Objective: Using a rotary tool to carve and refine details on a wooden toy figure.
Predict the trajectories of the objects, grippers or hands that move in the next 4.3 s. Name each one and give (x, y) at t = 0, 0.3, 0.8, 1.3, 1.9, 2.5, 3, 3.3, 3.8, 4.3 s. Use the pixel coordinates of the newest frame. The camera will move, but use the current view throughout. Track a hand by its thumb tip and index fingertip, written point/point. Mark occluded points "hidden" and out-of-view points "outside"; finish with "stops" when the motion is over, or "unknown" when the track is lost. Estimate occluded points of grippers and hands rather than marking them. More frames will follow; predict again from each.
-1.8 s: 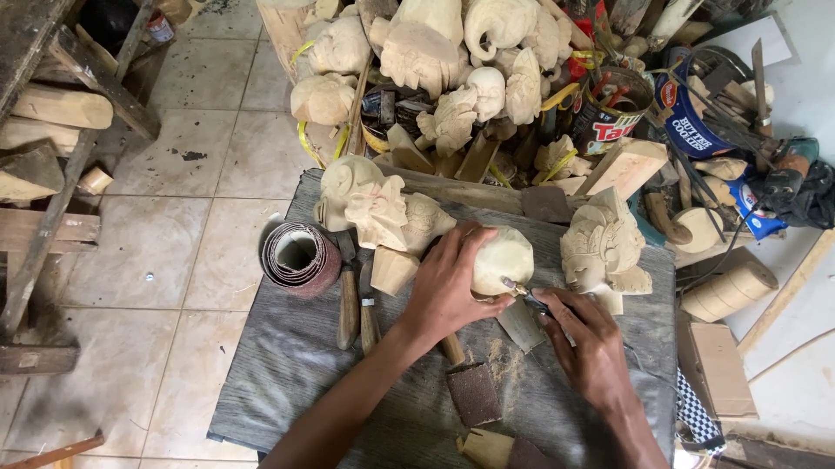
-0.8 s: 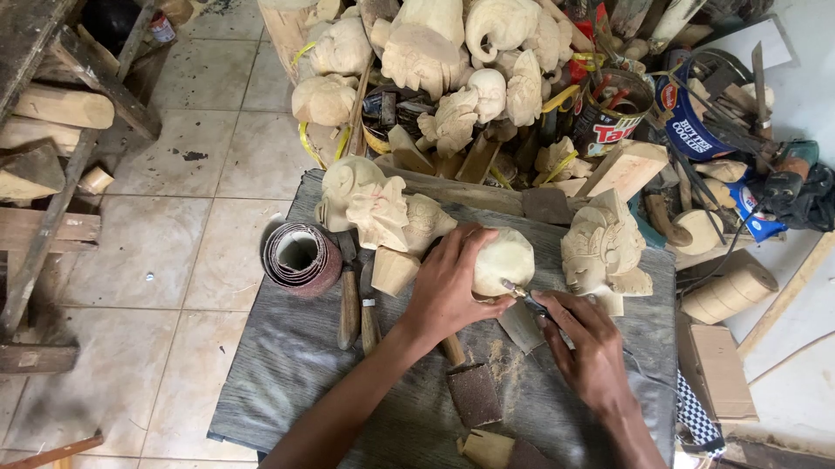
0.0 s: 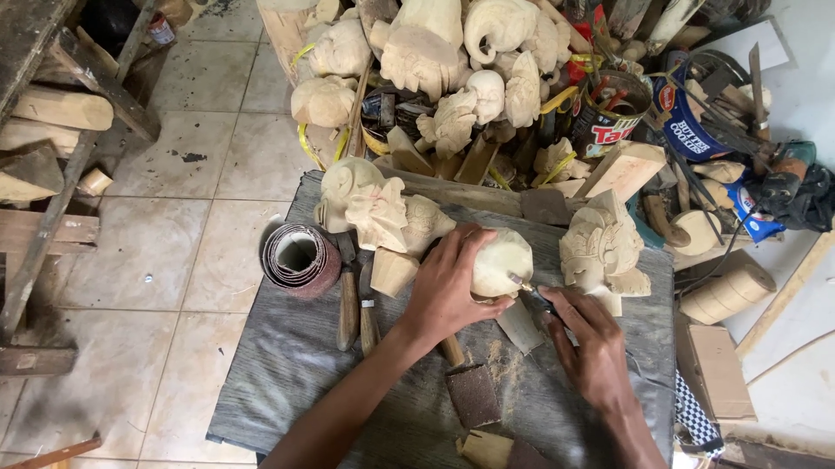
black corded rotary tool: (557, 317) (558, 316) (560, 315) (562, 309) (563, 307) (564, 306) (569, 306) (582, 305) (573, 306) (574, 309)
left hand: (512, 307)/(487, 232) (511, 306)/(488, 233) (512, 305)/(487, 232) (512, 305)/(489, 233) (512, 304)/(489, 234) (515, 302)/(488, 230) (519, 296)/(497, 230) (531, 300)/(495, 226) (516, 291)/(497, 229) (493, 264)/(495, 236)
right hand: (548, 316)/(546, 289) (548, 315)/(547, 288) (553, 317)/(552, 286) (557, 312)/(556, 281) (559, 309)/(558, 278) (561, 309)/(558, 280) (564, 308)/(565, 278) (577, 304)/(578, 278) (570, 307)/(569, 282) (568, 313)/(568, 283)

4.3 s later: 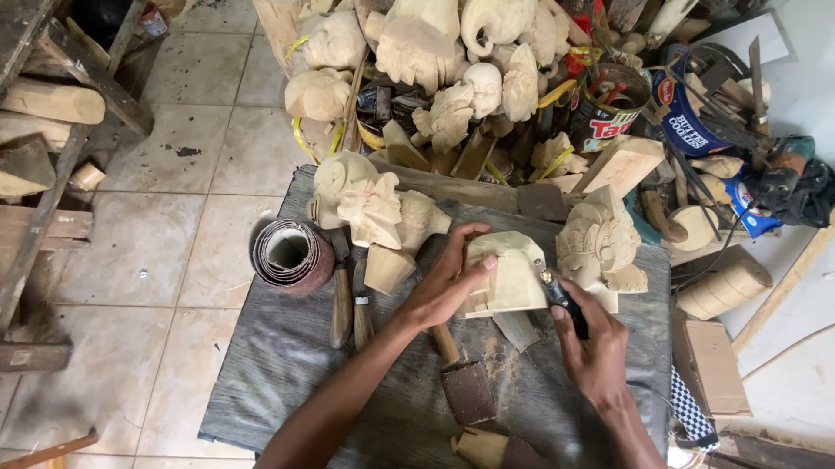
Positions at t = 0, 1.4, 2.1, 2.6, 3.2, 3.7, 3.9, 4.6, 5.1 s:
pale rounded wooden block: (504, 274) (506, 262) stops
black corded rotary tool: (569, 306) (577, 280) (573, 287) (577, 282) (577, 282) (573, 283) (569, 281) (567, 286) (566, 292)
ornate carved wooden puppet head: (599, 244) (599, 244) (599, 244) (600, 236) (609, 232) stops
left hand: (487, 261)/(489, 232) (498, 309)/(510, 221) (492, 305)/(507, 219) (498, 305)/(502, 218) (495, 307)/(504, 218) (494, 308)/(504, 220) (489, 302)/(505, 217) stops
right hand: (563, 311)/(563, 280) (566, 277)/(571, 256) (561, 290)/(564, 267) (577, 287)/(578, 268) (575, 293)/(575, 269) (562, 282)/(564, 261) (558, 280)/(556, 261) (555, 284)/(551, 266) (553, 291)/(549, 274)

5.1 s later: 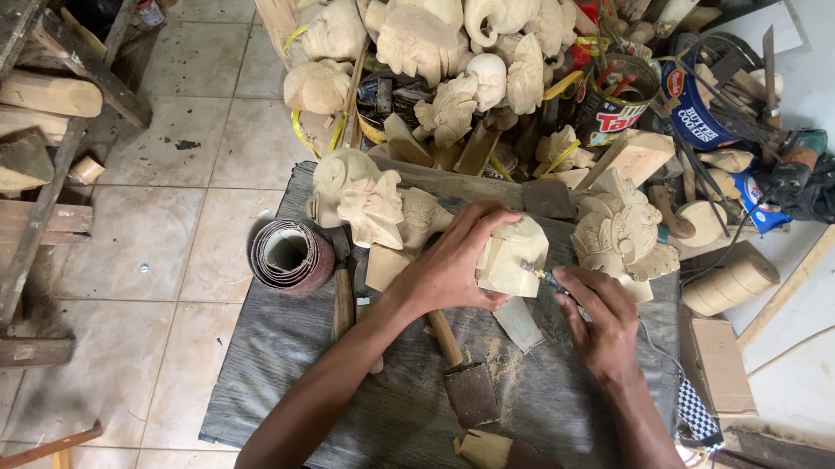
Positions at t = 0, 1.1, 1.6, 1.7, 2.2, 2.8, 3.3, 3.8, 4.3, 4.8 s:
black corded rotary tool: (574, 293) (578, 288) (578, 290) (577, 289) (577, 293) (593, 298) (592, 270) (603, 265) (592, 273) (598, 272)
right hand: (560, 293)/(557, 275) (565, 290)/(562, 275) (567, 287)/(563, 272) (566, 288)/(558, 270) (565, 296)/(558, 279) (568, 295)/(583, 271) (574, 270)/(577, 254) (574, 264)/(575, 256) (578, 276)/(571, 268) (584, 273)/(572, 261)

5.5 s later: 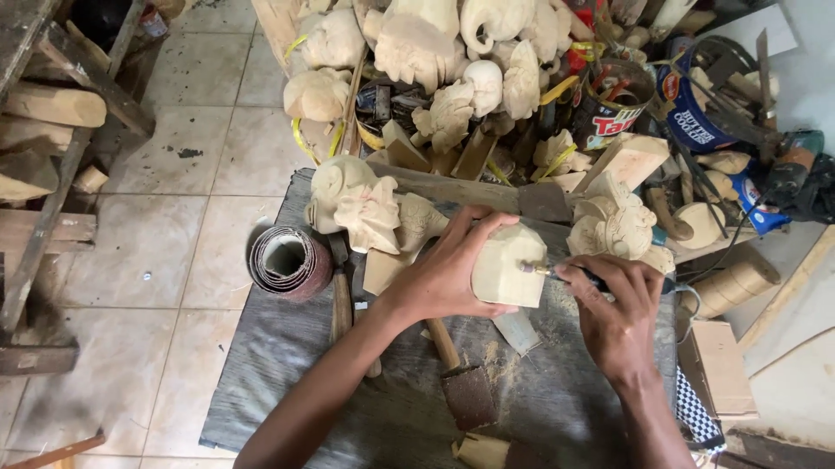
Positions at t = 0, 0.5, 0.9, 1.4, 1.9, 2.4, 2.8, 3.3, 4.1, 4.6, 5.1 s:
right hand: (574, 281)/(563, 269) (586, 283)/(578, 259) (580, 298)/(602, 275) (585, 277)/(596, 251) (578, 275)/(584, 250) (592, 273)/(585, 257) (588, 283)/(583, 259) (572, 289)/(581, 263) (569, 283)/(578, 264) (568, 283)/(581, 261) (574, 282)/(584, 261)

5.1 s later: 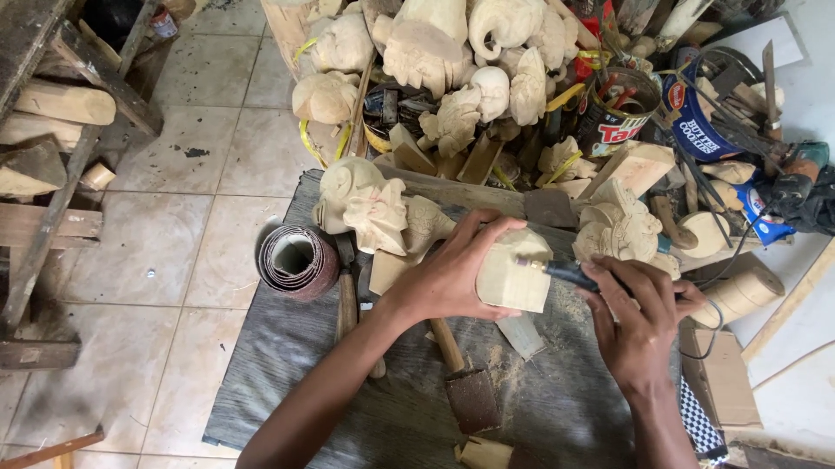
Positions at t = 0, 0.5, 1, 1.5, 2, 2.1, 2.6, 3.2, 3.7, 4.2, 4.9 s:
pale rounded wooden block: (514, 271) (514, 271) (516, 274) (515, 272) (513, 271) (515, 271) (514, 270) (508, 264) (501, 260) stops
left hand: (508, 325)/(518, 227) (507, 325)/(518, 226) (506, 327)/(519, 228) (505, 325)/(520, 227) (506, 325)/(518, 227) (507, 325)/(517, 227) (509, 325)/(517, 227) (499, 316)/(509, 221) (493, 313)/(502, 215) (492, 309)/(500, 212) (493, 305)/(504, 208)
right hand: (580, 287)/(591, 266) (579, 286)/(591, 265) (579, 287)/(589, 266) (579, 290)/(587, 268) (578, 290)/(584, 267) (587, 285)/(591, 266) (592, 279)/(596, 259) (583, 285)/(589, 260) (577, 286)/(588, 263) (574, 289)/(583, 269) (576, 299)/(580, 279)

